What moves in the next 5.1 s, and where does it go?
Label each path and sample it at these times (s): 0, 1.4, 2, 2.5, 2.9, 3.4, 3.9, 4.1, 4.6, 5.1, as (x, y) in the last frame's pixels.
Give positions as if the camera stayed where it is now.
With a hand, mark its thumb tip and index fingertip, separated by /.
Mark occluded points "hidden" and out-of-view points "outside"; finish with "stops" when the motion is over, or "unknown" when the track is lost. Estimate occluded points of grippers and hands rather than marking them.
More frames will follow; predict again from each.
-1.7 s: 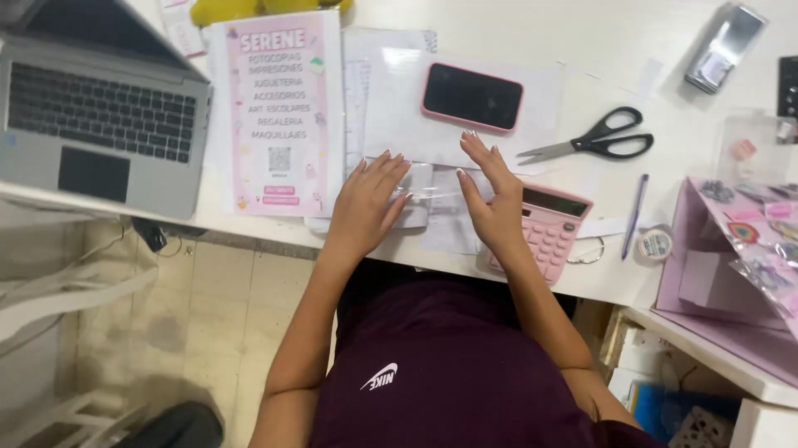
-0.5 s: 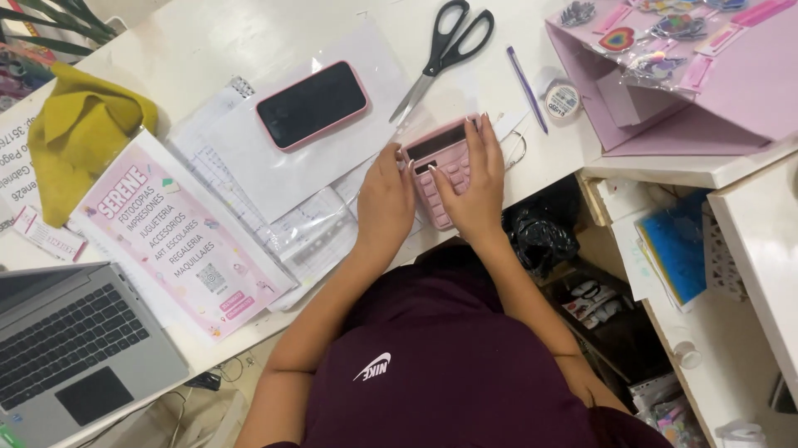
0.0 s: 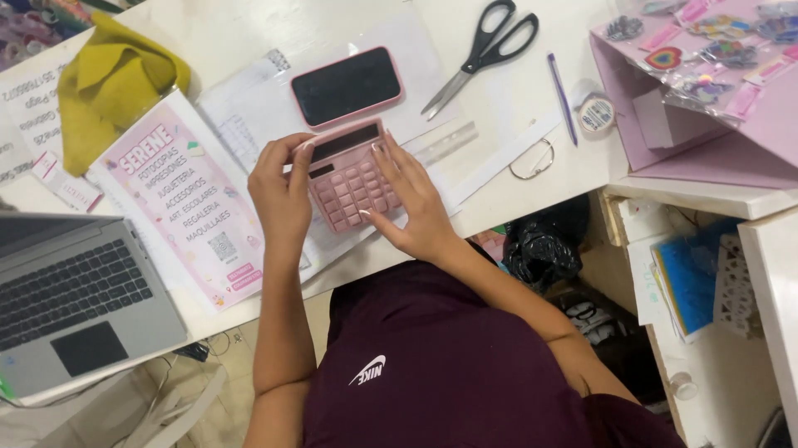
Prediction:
pink calculator: (352, 177) (203, 234) (236, 244) stops
small clear tape roll: (682, 386) (682, 386) (682, 386) (682, 386) (682, 386) (695, 396) (695, 431) (661, 433) (569, 435) (498, 321)
left hand: (307, 141)/(313, 136) (241, 217)/(229, 191) (410, 292)/(425, 269) outside outside (681, 393)/(715, 402) (689, 414)/(715, 429) outside outside (461, 326)/(470, 321)
right hand: (360, 209)/(372, 147) (256, 228)/(242, 204) (402, 295)/(409, 270) outside outside (679, 412)/(703, 411) (696, 444)/outside (660, 447)/outside outside (489, 337)/(503, 348)

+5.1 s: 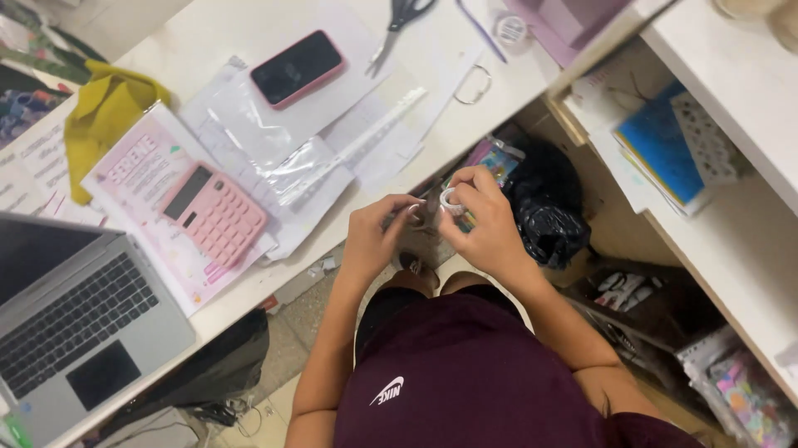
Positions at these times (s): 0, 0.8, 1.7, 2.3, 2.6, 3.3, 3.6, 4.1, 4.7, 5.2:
small clear tape roll: (453, 200) (381, 131) (349, 97) (348, 89) (331, 85) (321, 83) (342, 76) (332, 71) (314, 64) (317, 100)
clear plastic sleeve with white paper: (312, 106) (324, 105) (311, 92) (317, 86) (316, 85) (306, 80) (312, 77) stops
black-handled scissors: (397, 24) (397, 24) (397, 24) (397, 24) (397, 24) (400, 17) (407, 13) outside stops
left hand: (416, 209)/(424, 202) (358, 165)/(356, 162) (315, 116)/(314, 115) (315, 113)/(312, 107) (309, 111)/(309, 106) (293, 84)/(296, 92) (313, 77)/(315, 85) (301, 72)/(305, 81) (276, 62)/(285, 69) (282, 87)/(286, 95)
right hand: (443, 208)/(458, 212) (366, 122)/(374, 124) (345, 82)/(341, 86) (340, 79)/(336, 78) (348, 60)/(327, 47) (374, 40)/(365, 35) (383, 32)/(376, 30) (399, 18)/(409, 22) (348, 90)/(336, 80) (347, 98)/(331, 79)

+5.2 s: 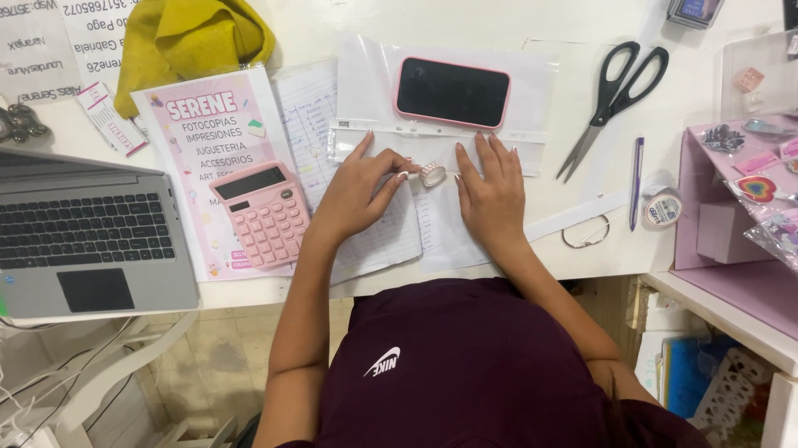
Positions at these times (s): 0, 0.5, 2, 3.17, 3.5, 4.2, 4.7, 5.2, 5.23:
small clear tape roll: (433, 175) (421, 174) (435, 148) (474, 159) (483, 179) (495, 165) (493, 154) (467, 156) (466, 156)
clear plastic sleeve with white paper: (441, 107) (442, 108) (452, 102) (463, 120) (483, 127) stops
left hand: (410, 173)/(408, 176) (401, 165)/(401, 170) (395, 138)/(403, 142) (429, 171)/(437, 172) (443, 172)/(451, 174) (452, 160)/(459, 162) (453, 146)/(460, 149) (425, 152)/(433, 155) (424, 152)/(433, 154)
right hand: (460, 174)/(456, 147) (435, 186)/(435, 162) (433, 169)/(440, 159) (467, 169)/(467, 169) (500, 172)/(496, 159) (493, 171)/(490, 160) (483, 185)/(490, 159) stops

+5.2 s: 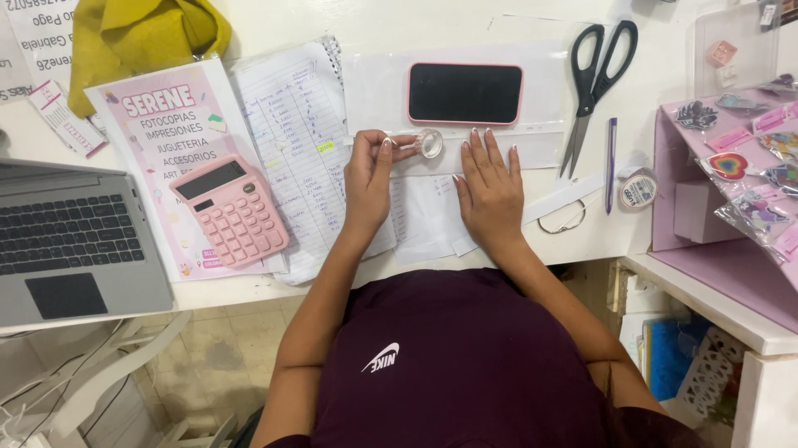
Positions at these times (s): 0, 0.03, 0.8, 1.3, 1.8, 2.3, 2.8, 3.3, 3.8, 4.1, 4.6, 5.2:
small clear tape roll: (429, 144) (428, 144) (448, 147) (407, 174) (394, 156) (399, 148) (410, 138) (425, 127) (466, 133) (461, 124) (454, 117) (454, 118)
clear plastic sleeve with white paper: (455, 111) (454, 110) (455, 109) (455, 109) (454, 111) (457, 104) (465, 97) (470, 90) (475, 87) stops
left hand: (385, 142)/(395, 144) (385, 142)/(394, 143) (400, 148)/(413, 148) (361, 181)/(373, 180) (345, 156)/(357, 154) (349, 139)/(362, 138) (367, 119)/(378, 120) (383, 104)/(394, 107) (430, 106)/(438, 109) (423, 98)/(431, 99) (414, 94)/(420, 94) (414, 95)/(419, 95)
right hand: (455, 174)/(461, 144) (456, 174)/(462, 145) (444, 174)/(441, 158) (431, 175)/(420, 158) (414, 179)/(405, 161) (424, 170)/(415, 145) (437, 167)/(431, 130) (453, 164)/(441, 138) (462, 151)/(457, 141) (480, 135)/(469, 124) (492, 143)/(470, 126) (485, 173)/(480, 127)

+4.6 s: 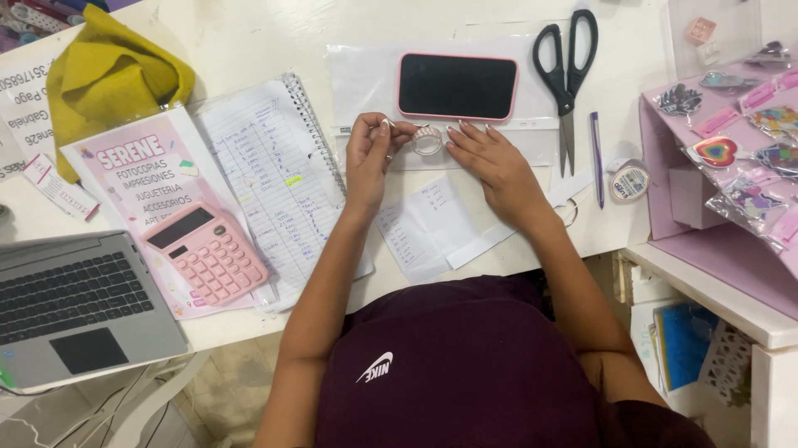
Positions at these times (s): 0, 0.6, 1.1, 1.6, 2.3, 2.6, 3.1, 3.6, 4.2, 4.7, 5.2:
small clear tape roll: (426, 141) (427, 140) (429, 140) (440, 136) (473, 128) (482, 125) (486, 118) (495, 111) (489, 120) stops
left hand: (383, 124)/(390, 122) (383, 124)/(389, 123) (385, 125)/(392, 124) (389, 124)/(396, 124) (410, 125)/(416, 126) (416, 125)/(420, 120) (419, 129)/(418, 117) (412, 128)/(406, 117) (398, 121)/(379, 112) (400, 129)/(372, 114) (394, 123)/(363, 110)
right hand: (469, 159)/(444, 146) (466, 190)/(455, 144) (426, 177)/(433, 148) (437, 147)/(443, 145) (454, 137)/(477, 143) (468, 124)/(482, 127) (474, 117)/(488, 123) (478, 110)/(492, 118) stops

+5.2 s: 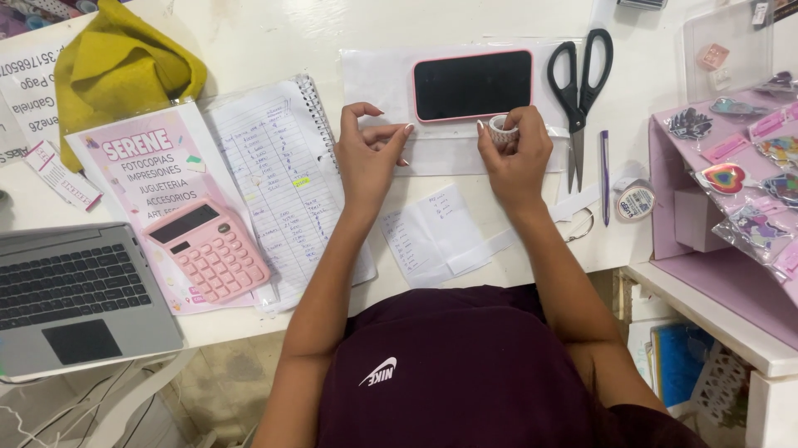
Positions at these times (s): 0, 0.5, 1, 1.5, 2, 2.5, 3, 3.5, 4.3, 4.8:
right hand: (487, 123)/(504, 128) (487, 118)/(505, 122) (485, 117)/(502, 122) (486, 117)/(503, 122) (487, 120)/(499, 130) (480, 125)/(489, 142) (478, 124)/(489, 142) stops

